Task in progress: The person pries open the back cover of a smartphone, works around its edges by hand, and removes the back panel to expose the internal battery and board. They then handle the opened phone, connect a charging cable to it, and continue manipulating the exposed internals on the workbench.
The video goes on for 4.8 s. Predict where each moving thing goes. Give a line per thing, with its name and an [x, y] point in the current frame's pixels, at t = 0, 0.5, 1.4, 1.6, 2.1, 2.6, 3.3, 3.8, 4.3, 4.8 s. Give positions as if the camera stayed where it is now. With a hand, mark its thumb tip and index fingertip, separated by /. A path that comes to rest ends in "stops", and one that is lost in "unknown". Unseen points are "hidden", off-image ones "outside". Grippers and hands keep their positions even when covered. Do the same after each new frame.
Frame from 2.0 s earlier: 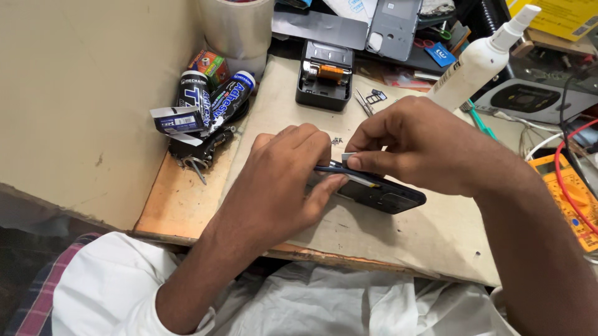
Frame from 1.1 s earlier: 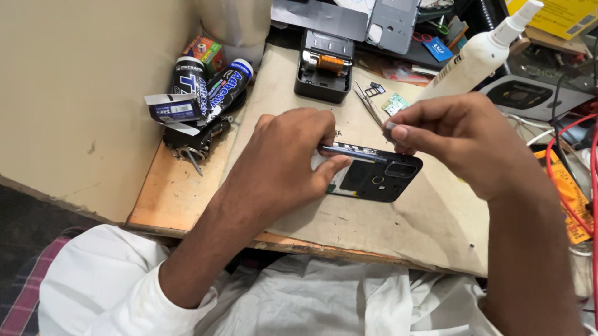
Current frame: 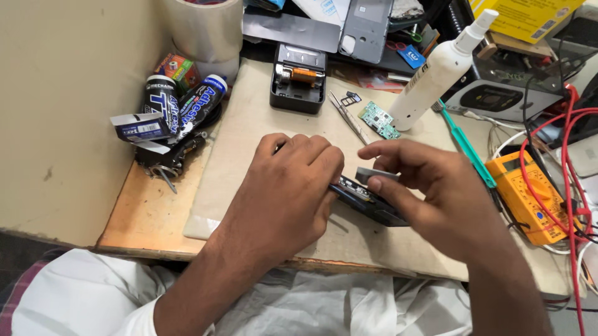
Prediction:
smartphone body with white battery: [344, 189] [357, 185] [364, 189] [364, 191] [367, 188] [368, 187] [368, 193] [363, 189] [360, 188] [341, 203]
black phone back frame: [344, 193] [357, 188] [365, 193] [366, 195] [369, 193] [369, 192] [368, 197] [364, 195] [362, 193] [341, 209]
small gray metal pry blade: [372, 175] [409, 173] [384, 179] [385, 183] [398, 182] [405, 186] [418, 202] [425, 204] [426, 207] [404, 211]
left hand: [329, 193]/[332, 175] [360, 198]/[356, 168] [372, 198]/[361, 179] [370, 200]/[362, 182] [377, 200]/[365, 178] [380, 196]/[369, 174] [367, 200]/[362, 180] [354, 194]/[357, 183] [354, 192]/[351, 181] [315, 205]/[323, 184]
right hand: [375, 186]/[367, 163] [416, 177]/[411, 164] [401, 185]/[395, 179] [397, 189]/[385, 179] [413, 192]/[401, 183] [421, 200]/[419, 188] [429, 209]/[421, 204] [435, 214]/[433, 199] [429, 210]/[431, 199] [415, 222]/[413, 200]

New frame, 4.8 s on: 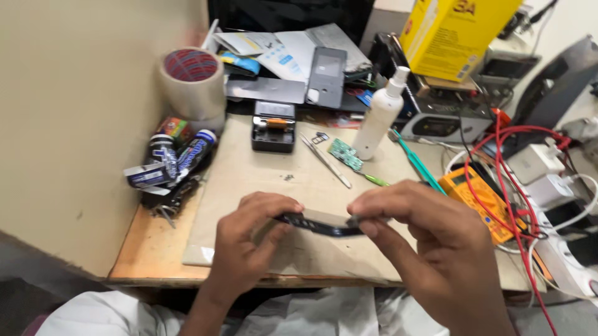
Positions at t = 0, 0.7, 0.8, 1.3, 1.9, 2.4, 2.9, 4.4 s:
smartphone body with white battery: [313, 223] [319, 232] [320, 233] [317, 223] [323, 203] [324, 196] [326, 191] [294, 169]
black phone back frame: [313, 228] [319, 239] [320, 239] [317, 228] [324, 206] [326, 198] [328, 193] [294, 169]
small gray metal pry blade: [354, 220] [359, 241] [358, 240] [350, 228] [376, 193] [384, 192] [380, 191] [337, 134]
left hand: [292, 227]/[296, 208] [297, 234]/[298, 215] [296, 233]/[299, 214] [299, 226]/[298, 208] [303, 205]/[302, 188] [304, 191]/[302, 175] [309, 182]/[306, 169] [327, 190]/[264, 134]
right hand: [364, 228]/[360, 211] [373, 245]/[361, 234] [371, 243]/[362, 230] [363, 231]/[365, 226] [383, 199]/[378, 193] [395, 198]/[390, 191] [389, 187]/[382, 183] [344, 142]/[337, 134]

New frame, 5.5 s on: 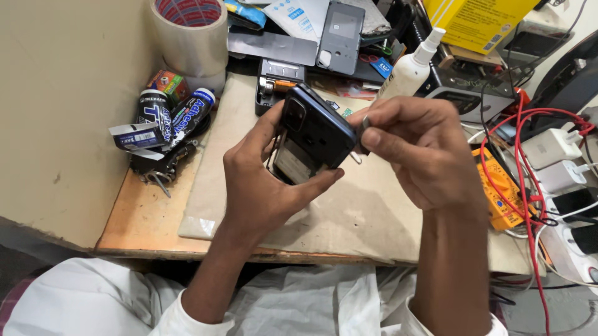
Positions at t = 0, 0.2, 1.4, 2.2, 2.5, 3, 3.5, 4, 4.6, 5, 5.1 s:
smartphone body with white battery: [307, 142] [308, 138] [332, 155] [345, 144] [341, 146] [350, 146] [348, 156] [351, 156] [353, 156] stops
black phone back frame: [306, 142] [308, 138] [329, 153] [337, 137] [330, 140] [342, 141] [346, 148] [349, 148] [350, 148] [352, 155] [353, 157]
left hand: [337, 171]/[293, 99] [339, 170]/[297, 96] [339, 195]/[318, 102] [364, 161]/[337, 98] [360, 157]/[346, 111] [364, 155]/[351, 142] [334, 196]/[334, 148] [344, 194]/[336, 151] [342, 193]/[335, 153] [337, 205]/[332, 179] [343, 206]/[333, 188]
right hand: [363, 137]/[363, 128] [368, 132]/[370, 121] [351, 193]/[373, 128] [346, 187]/[361, 131] [345, 183]/[356, 127] [349, 175]/[359, 127] [353, 180]/[371, 125] [356, 178]/[375, 127] [355, 177]/[379, 126] [369, 181]/[402, 127] [369, 183]/[405, 131]

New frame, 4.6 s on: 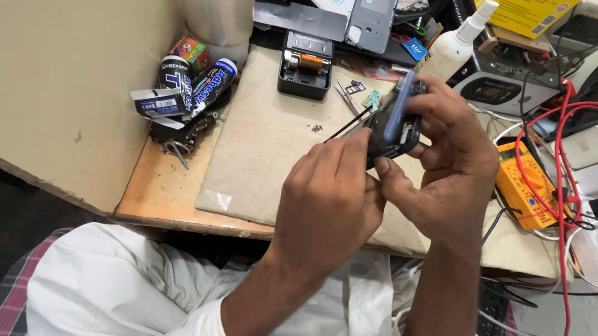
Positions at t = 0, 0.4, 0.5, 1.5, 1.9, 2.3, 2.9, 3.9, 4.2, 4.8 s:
smartphone body with white battery: [381, 138] [380, 141] [381, 143] [380, 147] [384, 147] [384, 147] [383, 149] [391, 156] stops
black phone back frame: [379, 129] [381, 137] [381, 140] [379, 140] [384, 143] [384, 143] [383, 143] [357, 129] [326, 123] [275, 123]
left hand: [365, 176]/[362, 133] [359, 189]/[356, 161] [365, 191]/[356, 171] [358, 184]/[351, 187] [355, 189]/[355, 163] [352, 188]/[350, 167] [352, 184]/[347, 172] [329, 184]/[339, 167] [317, 185]/[323, 170] [295, 173]/[296, 159]
right hand: [381, 161]/[414, 107] [396, 166]/[439, 109] [395, 168]/[442, 114] [393, 171]/[436, 123] [397, 170]/[444, 123] [395, 169]/[441, 129] [395, 169]/[439, 130] [417, 181]/[455, 137] [417, 183]/[456, 139] [426, 183]/[466, 145]

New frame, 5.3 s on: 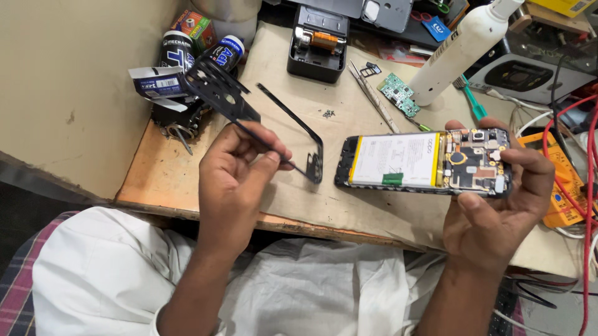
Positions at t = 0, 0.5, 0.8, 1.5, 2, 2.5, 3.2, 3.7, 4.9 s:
smartphone body with white battery: [423, 162] [401, 191] [394, 200] [386, 199] [382, 198] [381, 200] [335, 175] [321, 161] [321, 171]
black phone back frame: [260, 119] [287, 140] [276, 131] [292, 87] [365, 50] [369, 59] stops
left hand: [274, 153]/[273, 138] [266, 115]/[261, 138] [274, 98]/[258, 108] [290, 61]/[288, 46] [375, 12]/[364, 10] [383, 37]/[372, 25] [336, 164]/[346, 159] [313, 141]/[327, 144] [293, 153]/[322, 160]
right hand: [461, 195]/[507, 161] [448, 193]/[469, 150] [437, 208]/[450, 168] [430, 204]/[434, 175] [425, 202]/[428, 175] [432, 204]/[450, 170] [379, 143]/[399, 100] [349, 180]/[355, 155] [354, 202]/[352, 172]

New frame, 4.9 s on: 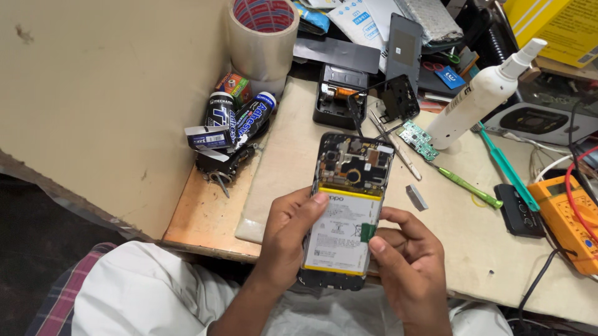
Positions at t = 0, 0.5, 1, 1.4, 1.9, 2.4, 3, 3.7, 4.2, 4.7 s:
smartphone body with white battery: [346, 212] [341, 226] [338, 229] [339, 222] [341, 215] [342, 219] [355, 203] [358, 203] stops
left hand: [321, 197]/[347, 202] [331, 202]/[344, 214] [324, 201]/[331, 226] [321, 186]/[341, 205] [322, 193]/[334, 204] [328, 192]/[334, 204] [312, 163]/[367, 162] [320, 164]/[376, 166] [323, 163]/[376, 168] [321, 164]/[377, 163]
right hand: [378, 243]/[375, 213] [372, 256]/[373, 228] [371, 256]/[371, 228] [367, 244]/[368, 219] [363, 246]/[374, 217] [362, 253]/[376, 223] [359, 201]/[362, 186] [357, 198]/[356, 178] [358, 199]/[365, 185] [351, 215]/[354, 185]

